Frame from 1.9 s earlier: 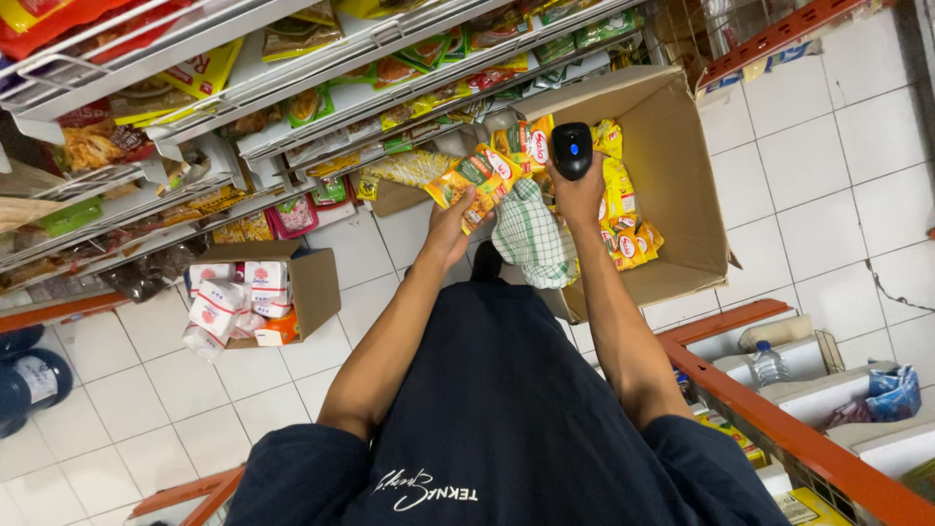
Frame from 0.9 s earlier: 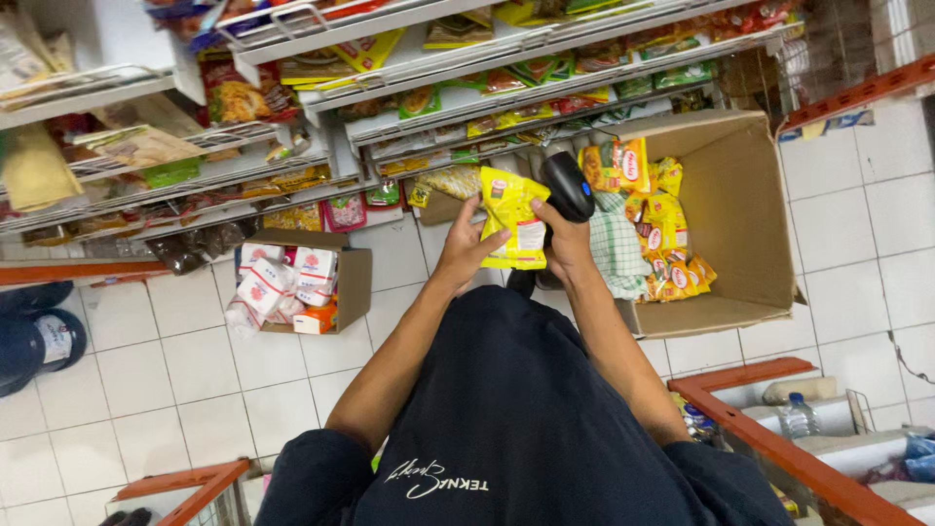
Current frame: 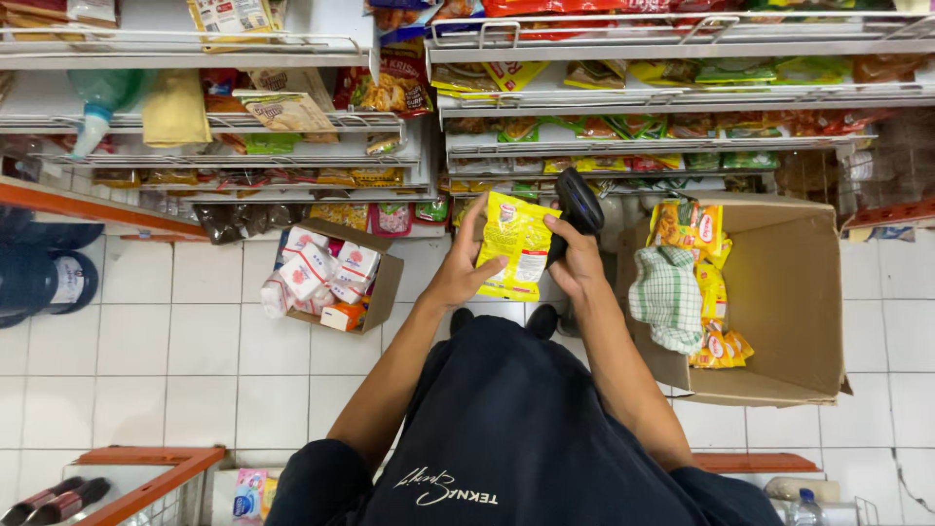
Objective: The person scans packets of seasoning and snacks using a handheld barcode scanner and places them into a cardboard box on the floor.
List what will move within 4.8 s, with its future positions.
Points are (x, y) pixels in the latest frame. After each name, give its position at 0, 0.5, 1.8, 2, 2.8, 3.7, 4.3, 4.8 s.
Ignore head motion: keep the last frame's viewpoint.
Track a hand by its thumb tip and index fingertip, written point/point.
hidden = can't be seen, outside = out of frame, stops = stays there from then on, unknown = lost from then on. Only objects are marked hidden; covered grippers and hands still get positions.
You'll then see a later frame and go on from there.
black handheld barcode scanner: (579, 202) (619, 200) (627, 262) (683, 252) (702, 289) (674, 262) (674, 242) (686, 266)
green and white checkered cloth: (666, 297) (666, 297) (666, 297) (666, 297) (666, 277) (627, 269) (627, 225) (631, 243)
yellow Sasa seasoning packet: (516, 247) (549, 233) (566, 187) (595, 224) (601, 246) (600, 244) (599, 242) (592, 240)
left hand: (504, 261)/(490, 209) (538, 255)/(551, 220) (559, 201)/(565, 167) (585, 231)/(587, 183) (595, 230)/(601, 224) (628, 263)/(638, 249) (600, 237)/(611, 220) (578, 218)/(593, 209)
right hand: (548, 221)/(552, 206) (583, 224)/(597, 198) (602, 277)/(623, 257) (661, 263)/(682, 256) (687, 307)/(708, 295) (648, 273)/(670, 261) (640, 250)/(652, 243) (651, 271)/(675, 260)

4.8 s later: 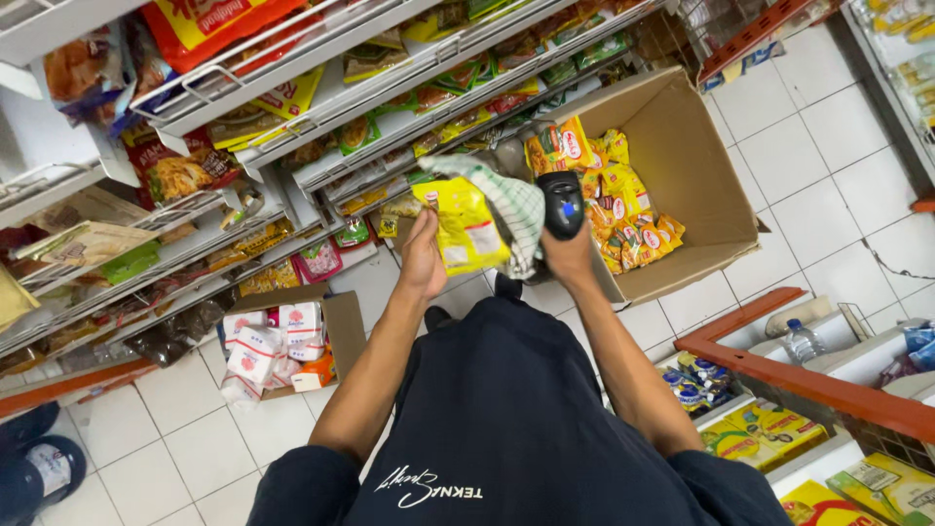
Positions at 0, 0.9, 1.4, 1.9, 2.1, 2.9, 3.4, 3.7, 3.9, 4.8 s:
black handheld barcode scanner: (562, 203) (614, 222) (613, 249) (617, 244) (619, 232) (569, 183) (461, 111) (376, 24) outside outside
green and white checkered cloth: (505, 205) (564, 221) (596, 247) (611, 251) stops
yellow Sasa seasoning packet: (462, 225) (505, 270) (525, 258) (529, 243) (532, 236) (502, 210) (327, 116) outside outside outside
left hand: (435, 213)/(449, 194) (514, 234)/(533, 239) (536, 242)/(550, 246) (542, 225)/(565, 210) (542, 208)/(567, 201) (476, 179)/(483, 165) (215, 145)/(242, 140) (33, 63)/outside (81, 33)/outside outside
right hand: (533, 224)/(552, 201) (601, 238)/(618, 222) (607, 266)/(619, 244) (597, 265)/(617, 240) (597, 255)/(619, 234) (533, 222)/(542, 187) (407, 151)/(413, 114) (299, 64)/(311, 29) outside outside

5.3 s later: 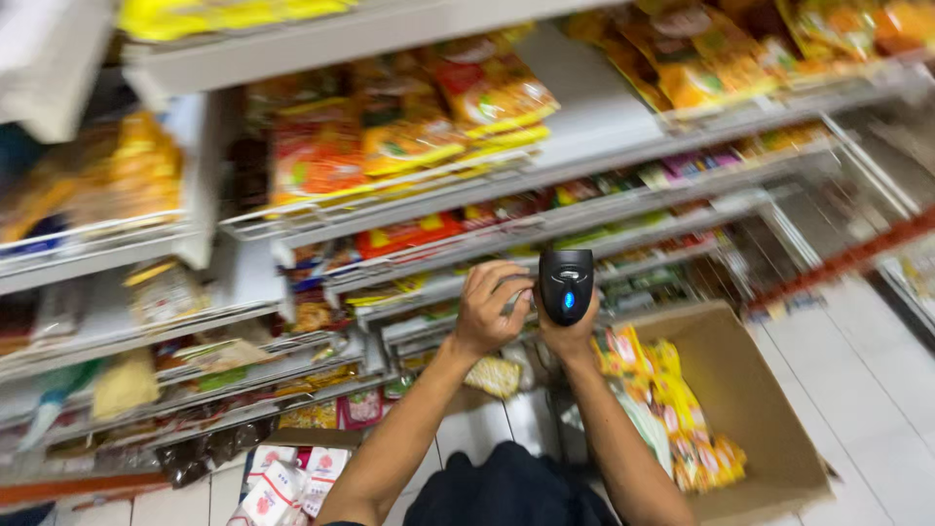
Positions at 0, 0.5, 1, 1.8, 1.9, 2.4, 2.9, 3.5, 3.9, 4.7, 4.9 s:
black handheld barcode scanner: (565, 285) (629, 382) (623, 379) (608, 368) (597, 366) (608, 342) (607, 333) (550, 379) (541, 380) (537, 234) (527, 183)
yellow Sasa seasoning packet: (621, 352) (601, 363) (601, 364) (563, 375) (555, 371) (558, 350) (543, 330) (497, 308) (491, 311) (458, 233) (434, 166)
left hand: (527, 293)/(527, 284) (594, 387)/(606, 355) (596, 398)/(604, 359) (561, 369)/(558, 362) (554, 365)/(551, 360) (556, 360)/(552, 336) (550, 364)/(549, 332) (511, 360)/(499, 308) (500, 361)/(494, 311) (454, 302)/(443, 265) (427, 250)/(415, 213)
right hand: (535, 292)/(556, 273) (616, 389)/(631, 376) (606, 392)/(612, 383) (586, 378)/(595, 371) (575, 380)/(585, 365) (578, 354)/(588, 332) (578, 346)/(585, 336) (539, 408)/(546, 401) (531, 407)/(533, 384) (501, 273)/(490, 225) (486, 213)/(492, 173)

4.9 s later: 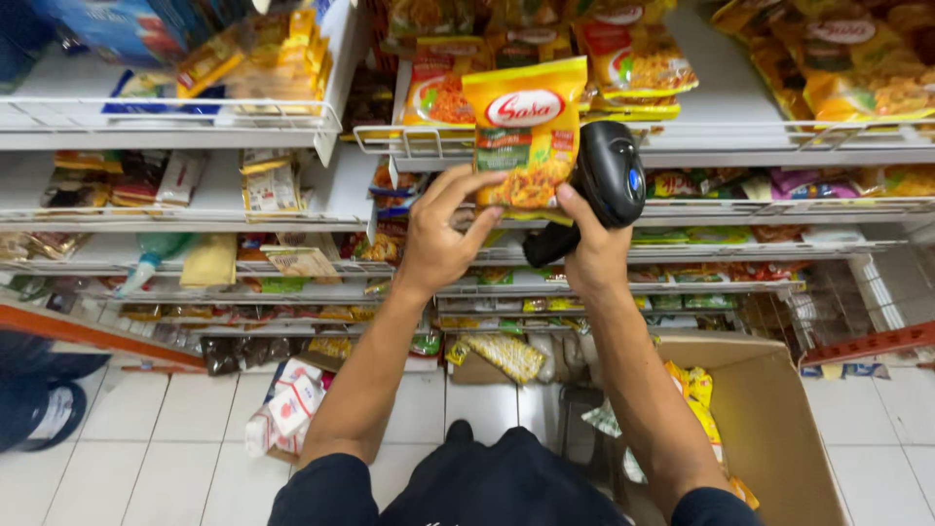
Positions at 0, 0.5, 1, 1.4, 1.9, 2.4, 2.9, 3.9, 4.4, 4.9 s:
black handheld barcode scanner: (609, 175) (600, 116) (569, 158) (654, 349) (673, 420) (648, 413) (646, 396) (611, 409) (594, 425) (650, 431)
yellow Sasa seasoning packet: (526, 137) (529, 57) (528, 88) (528, 88) hidden hidden hidden hidden hidden hidden
bunch of yellow seasoning packets: hidden hidden hidden hidden hidden hidden (674, 408) (668, 412) (656, 414) (709, 430)
left hand: (499, 212)/(499, 174) (510, 100)/(499, 65) (517, 133)/(512, 117) (618, 386)/(626, 337) (638, 435)/(646, 419) (616, 433)/(623, 409) (622, 416)/(629, 391) (590, 421)/(598, 410) (584, 430)/(585, 427) (647, 438)/(646, 419)
right hand: (562, 193)/(578, 158) (548, 139)/(571, 116) (533, 176)/(569, 141) (627, 349)/(638, 328) (672, 491)/(647, 473) (586, 456)/(592, 457) (579, 414)/(583, 414) (595, 415)/(601, 406) (592, 420)/(591, 419) (647, 447)/(649, 444)

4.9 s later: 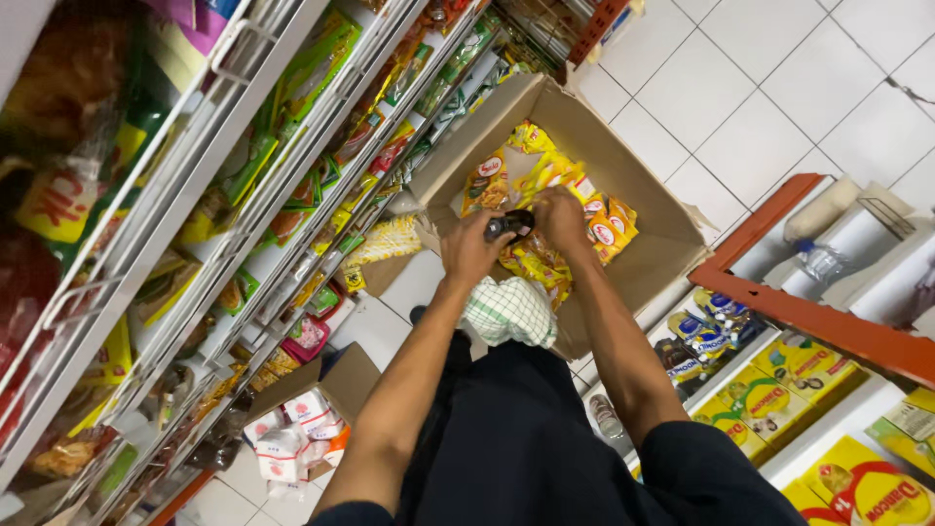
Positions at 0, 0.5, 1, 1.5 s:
black handheld barcode scanner: (511, 225) (412, 255) (421, 268) (445, 252)
bunch of yellow seasoning packets: (552, 187) (545, 212) (442, 192) (416, 199)
left hand: (514, 235)/(499, 217) (407, 230)/(402, 227) (421, 219)/(408, 200) (426, 206)/(421, 180)
right hand: (538, 204)/(538, 198) (568, 186)/(573, 179) (438, 115)/(446, 103) (438, 117)/(442, 94)

